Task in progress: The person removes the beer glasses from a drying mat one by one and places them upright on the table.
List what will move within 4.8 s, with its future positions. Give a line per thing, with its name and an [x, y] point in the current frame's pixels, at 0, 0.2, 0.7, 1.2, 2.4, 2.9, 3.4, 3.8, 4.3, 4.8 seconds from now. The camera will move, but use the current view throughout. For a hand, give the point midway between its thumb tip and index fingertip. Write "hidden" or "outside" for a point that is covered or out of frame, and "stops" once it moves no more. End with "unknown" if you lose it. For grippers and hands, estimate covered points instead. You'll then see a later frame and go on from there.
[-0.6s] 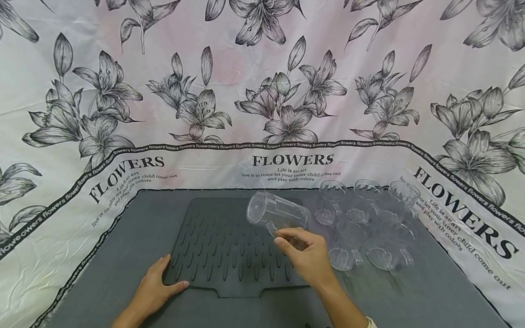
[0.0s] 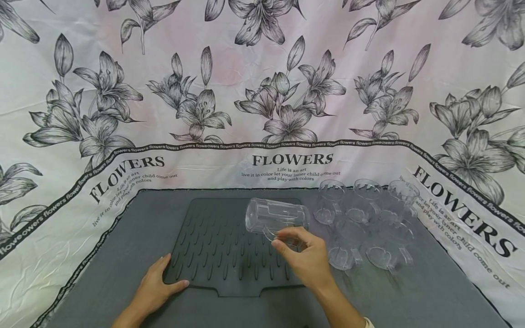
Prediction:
left hand: [184, 266] [184, 264] [216, 229] [251, 219] [250, 221] [257, 226] [264, 232] [267, 234] [267, 236] [231, 236]
right hand: [278, 238] [278, 240] [277, 244] [274, 248] [292, 235] [290, 227] [277, 221] [271, 225] [273, 230] [286, 232]

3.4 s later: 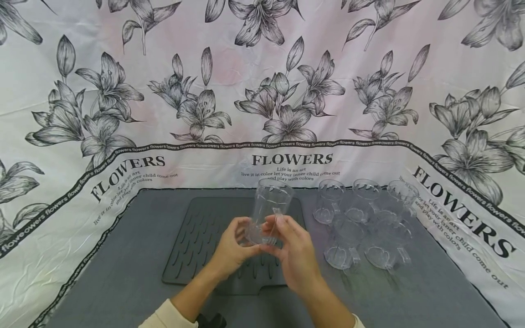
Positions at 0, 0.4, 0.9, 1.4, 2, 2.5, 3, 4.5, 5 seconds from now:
clear beer glass with handle: [268, 213] [268, 214] [270, 215] [280, 216] [306, 208] [337, 201] [378, 197] hidden [441, 233]
left hand: [263, 231] [266, 233] [266, 235] [230, 235] [193, 242] [188, 259] [187, 262] unknown
right hand: [275, 220] [269, 224] [271, 228] [283, 231] [316, 228] [352, 224] [398, 222] unknown

